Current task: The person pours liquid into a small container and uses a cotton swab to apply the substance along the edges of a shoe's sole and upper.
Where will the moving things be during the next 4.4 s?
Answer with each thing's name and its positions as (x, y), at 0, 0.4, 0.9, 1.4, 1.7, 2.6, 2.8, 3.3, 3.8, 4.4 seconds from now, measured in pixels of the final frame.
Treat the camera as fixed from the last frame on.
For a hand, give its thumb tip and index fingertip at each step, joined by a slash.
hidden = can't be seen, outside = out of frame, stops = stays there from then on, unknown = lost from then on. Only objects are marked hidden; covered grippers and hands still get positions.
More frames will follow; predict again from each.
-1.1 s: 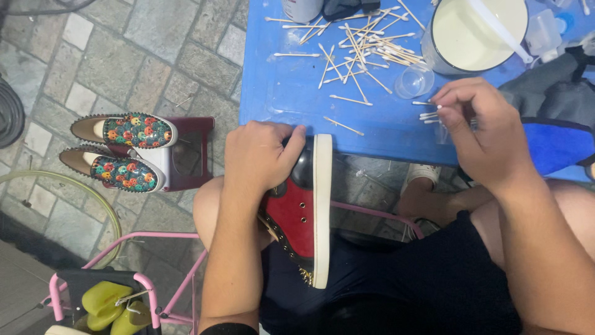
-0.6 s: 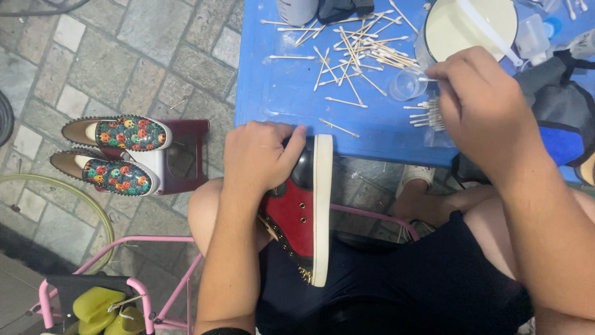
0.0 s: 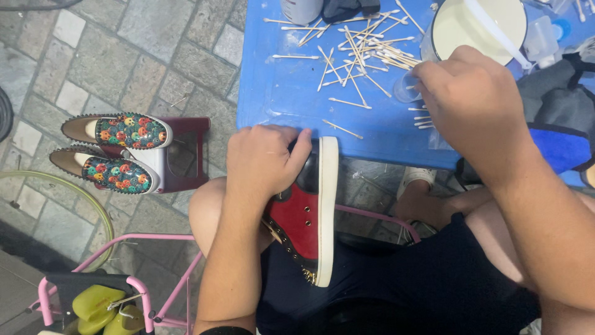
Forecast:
cotton swab: (415, 87) (406, 104) (351, 146) (351, 155) (353, 152) (353, 150) (350, 164) (351, 163) (353, 153) (348, 144)
right hand: (420, 87)/(419, 79) (424, 103)/(423, 92) (358, 148)/(345, 142) (351, 158)/(344, 148) (352, 157)/(349, 149) (353, 155)/(353, 152) (348, 167)/(347, 164) (347, 169)/(347, 164) (351, 155)/(351, 151) (350, 150)/(349, 144)

